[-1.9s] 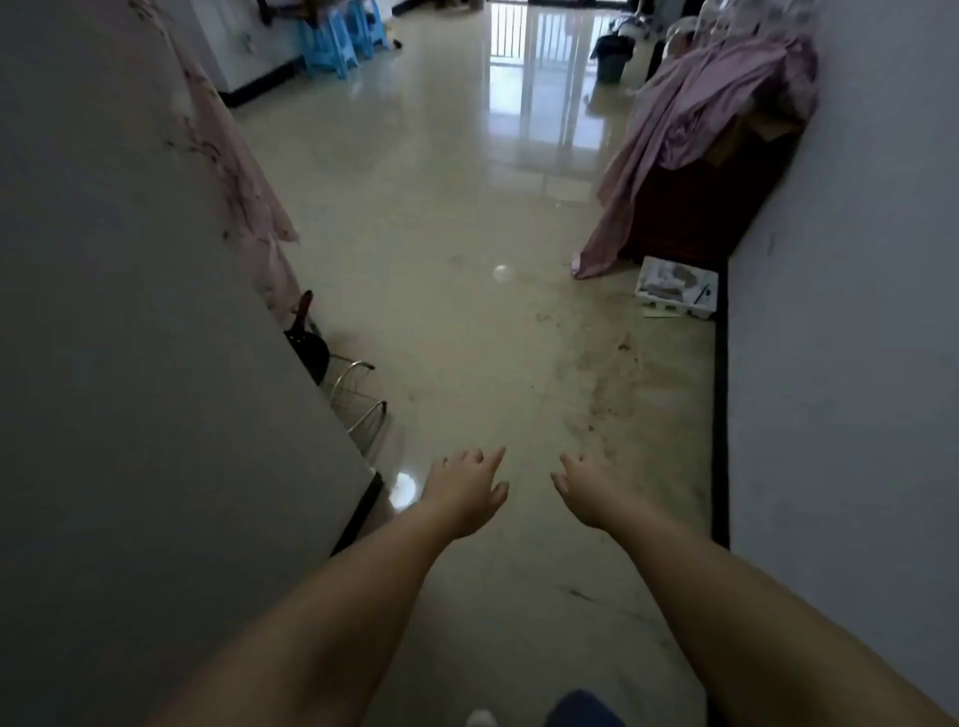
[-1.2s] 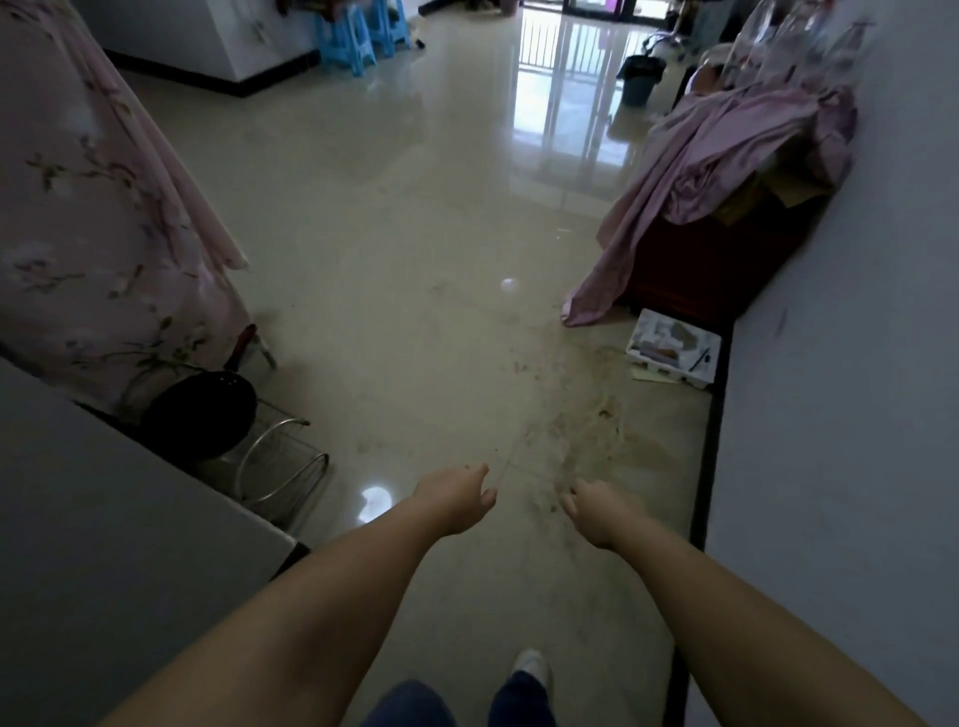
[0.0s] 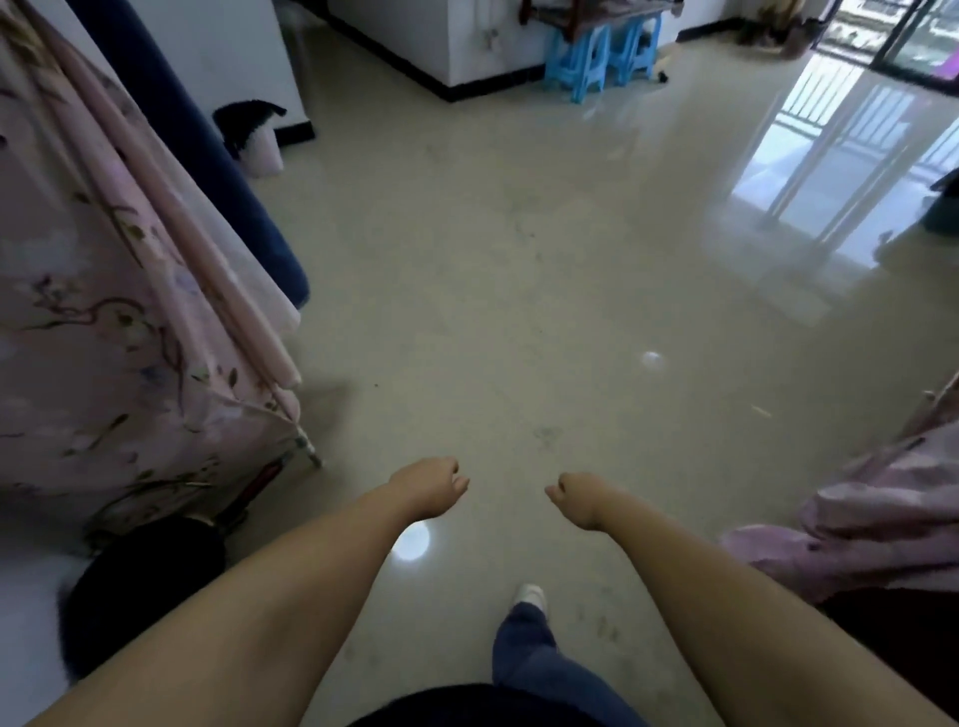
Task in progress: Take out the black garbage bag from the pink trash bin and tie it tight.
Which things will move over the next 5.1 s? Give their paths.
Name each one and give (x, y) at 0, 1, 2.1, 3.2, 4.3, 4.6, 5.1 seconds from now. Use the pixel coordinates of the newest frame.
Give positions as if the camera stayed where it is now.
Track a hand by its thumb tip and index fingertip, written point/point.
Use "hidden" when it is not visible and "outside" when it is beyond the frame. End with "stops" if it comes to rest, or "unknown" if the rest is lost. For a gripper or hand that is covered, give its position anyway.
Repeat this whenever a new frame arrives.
left hand: (464, 475)/(451, 475) (384, 193)/(380, 209) (263, 68)/(263, 84) (240, 97)/(243, 103) (237, 134)/(247, 134) (236, 132)/(236, 131) (247, 122)/(246, 118)
right hand: (547, 485)/(565, 487) (432, 185)/(445, 196) (306, 68)/(318, 79) (261, 91)/(269, 99) (279, 121)/(280, 132) (285, 121)/(286, 129) (277, 114)/(271, 113)

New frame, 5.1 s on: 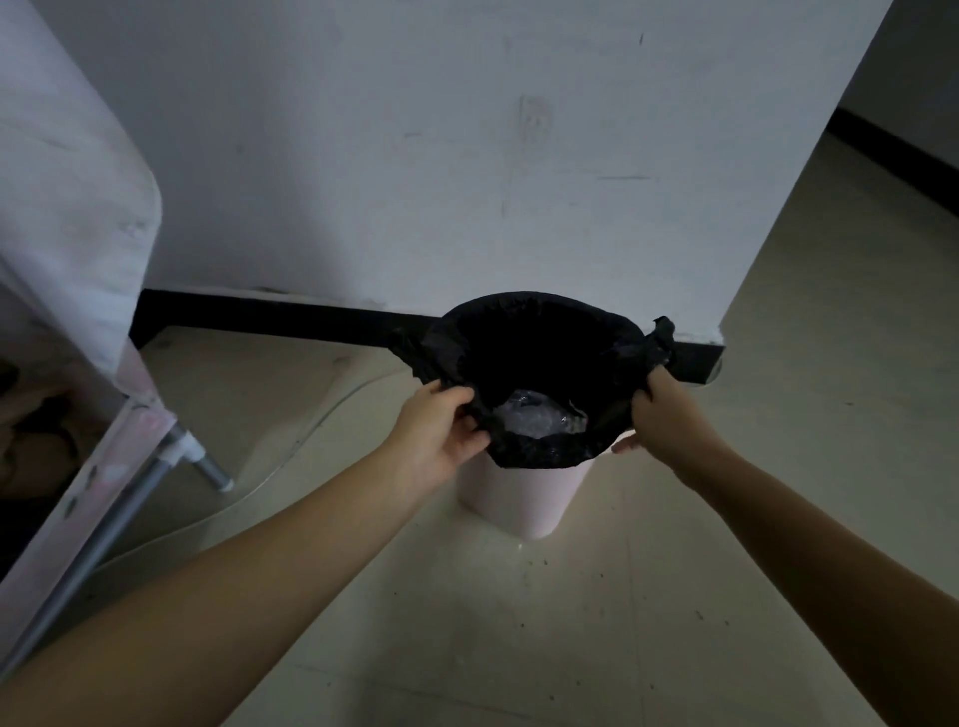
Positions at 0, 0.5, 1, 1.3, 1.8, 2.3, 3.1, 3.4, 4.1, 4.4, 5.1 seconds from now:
black garbage bag: (536, 378) (517, 380) (545, 383) (543, 392) (557, 399) (535, 383) (653, 254) (619, 379) (539, 521) (520, 453) (522, 468)
pink trash bin: (524, 487) (524, 487) (524, 487) (524, 487) (524, 487) (522, 468) (507, 426) (426, 366) (442, 359) stops
left hand: (477, 392)/(483, 377) (465, 333)/(476, 340) (504, 373)/(536, 371) (516, 347)/(534, 336) (531, 369)/(545, 382) (460, 396)/(433, 419) (451, 401)/(451, 400) (398, 373)/(398, 374) (564, 460)/(561, 431) (435, 324)/(453, 322) (460, 301)/(464, 304)
right hand: (633, 395)/(610, 379) (554, 413)/(522, 423) (539, 409)/(534, 364) (545, 399)/(533, 396) (559, 408)/(582, 323) (568, 331)/(558, 331) (748, 202)/(792, 157) (648, 312)/(650, 297) (567, 471)/(577, 409) (609, 392)/(607, 402) (601, 386)/(624, 405)

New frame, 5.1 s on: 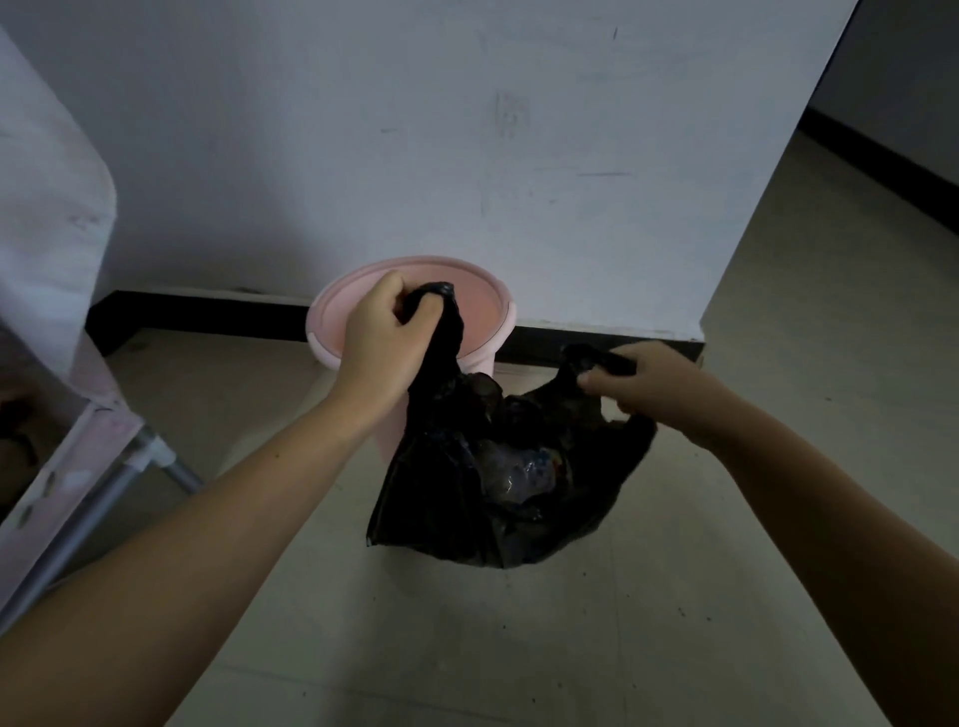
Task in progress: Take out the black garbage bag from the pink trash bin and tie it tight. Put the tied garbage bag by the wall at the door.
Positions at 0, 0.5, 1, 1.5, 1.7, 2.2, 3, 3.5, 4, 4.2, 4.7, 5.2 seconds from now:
black garbage bag: (494, 465) (498, 502) (515, 499) (511, 520) (505, 529) (502, 506) (507, 525) (510, 541) (526, 572) (521, 575) (528, 533) hidden
left hand: (429, 295)/(433, 298) (547, 338)/(583, 311) (552, 442)/(562, 400) (511, 416)/(532, 432) (507, 422)/(518, 421) (453, 437)/(434, 454) (354, 457)/(358, 468) (513, 407)/(542, 380) (523, 442)/(503, 464) (520, 463)/(501, 480) (538, 454)/(509, 470) unknown
right hand: (574, 381)/(598, 399) (474, 405)/(474, 381) (556, 324)/(532, 366) (542, 424)/(542, 424) (527, 449)/(516, 414) (616, 380)/(598, 386) (703, 455)/(687, 460) (506, 447)/(510, 472) (555, 459)/(570, 477) (552, 480)/(562, 490) (594, 477)/(614, 500) unknown

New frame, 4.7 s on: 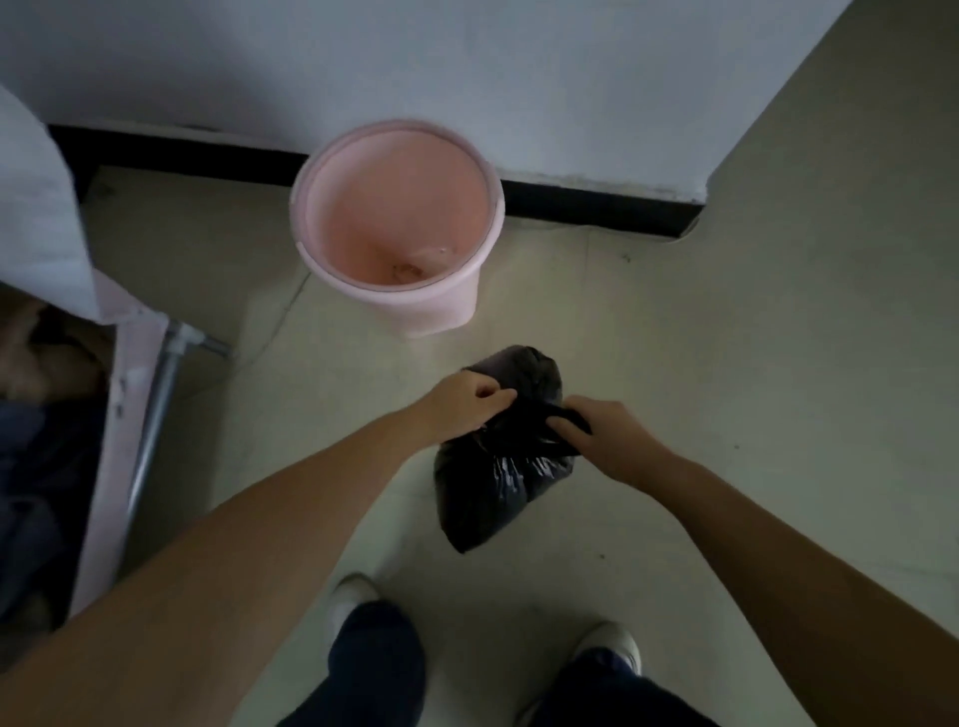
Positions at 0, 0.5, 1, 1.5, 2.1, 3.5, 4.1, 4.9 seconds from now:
black garbage bag: (499, 454) (442, 611) outside hidden hidden hidden hidden hidden
left hand: (512, 391)/(487, 412) (286, 481)/(48, 697) unknown
right hand: (551, 415)/(563, 429) (493, 582)/outside unknown

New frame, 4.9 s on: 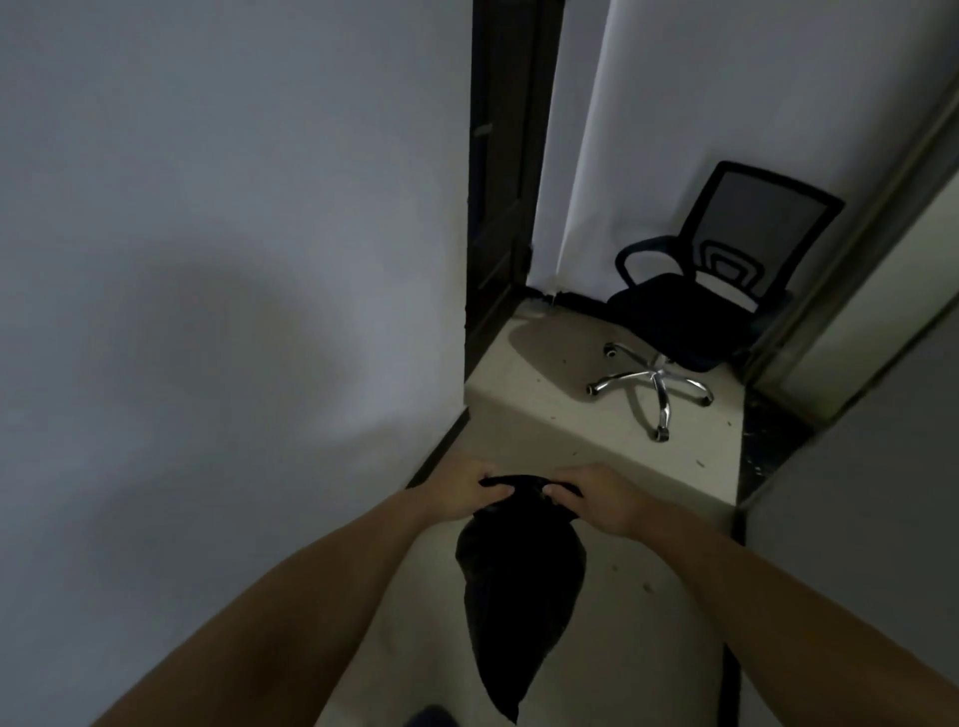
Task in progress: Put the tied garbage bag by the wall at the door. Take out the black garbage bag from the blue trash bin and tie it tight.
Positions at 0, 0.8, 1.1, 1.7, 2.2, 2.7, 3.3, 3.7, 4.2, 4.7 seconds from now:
black garbage bag: (520, 582) (490, 423) (472, 434) (467, 465) (470, 469) (470, 469) hidden hidden hidden hidden
left hand: (514, 485)/(498, 498) (475, 349)/(470, 356) (436, 339)/(433, 347) (430, 344)/(425, 351) (458, 331)/(456, 331) (406, 418)/(392, 421) outside outside unknown
right hand: (546, 484)/(552, 499) (495, 345)/(505, 354) (468, 380)/(477, 386) (475, 427)/(478, 433) (480, 331)/(478, 334) (422, 379)/(408, 381) outside outside unknown

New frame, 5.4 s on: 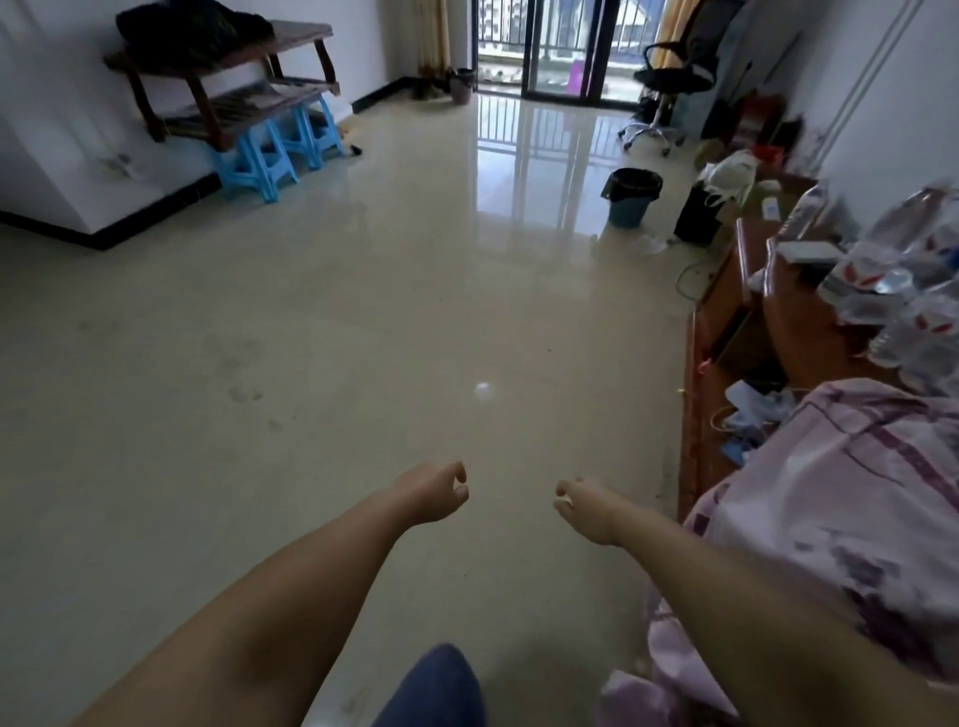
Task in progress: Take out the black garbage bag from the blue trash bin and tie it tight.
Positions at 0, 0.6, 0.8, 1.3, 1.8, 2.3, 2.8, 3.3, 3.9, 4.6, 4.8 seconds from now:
black garbage bag: (632, 184) (632, 184) (632, 184) (632, 184) (632, 184) (632, 184) (632, 184) (632, 184) (620, 176) stops
left hand: (465, 485)/(461, 480) (513, 266)/(511, 272) (533, 232)/(531, 238) (548, 169)/(545, 176) (561, 128)/(559, 134) (597, 109)/(595, 116) (608, 114)/(607, 121) (615, 172)/(610, 179) (600, 171)/(599, 175) (597, 183)/(598, 179) (597, 169)/(598, 166)
right hand: (559, 500)/(564, 500) (561, 284)/(566, 292) (578, 250)/(583, 257) (590, 179)/(594, 187) (598, 139)/(601, 147) (632, 118)/(635, 126) (639, 123)/(639, 125) (649, 183)/(653, 191) (630, 182)/(627, 189) (641, 184)/(641, 184) (641, 172)/(641, 170)

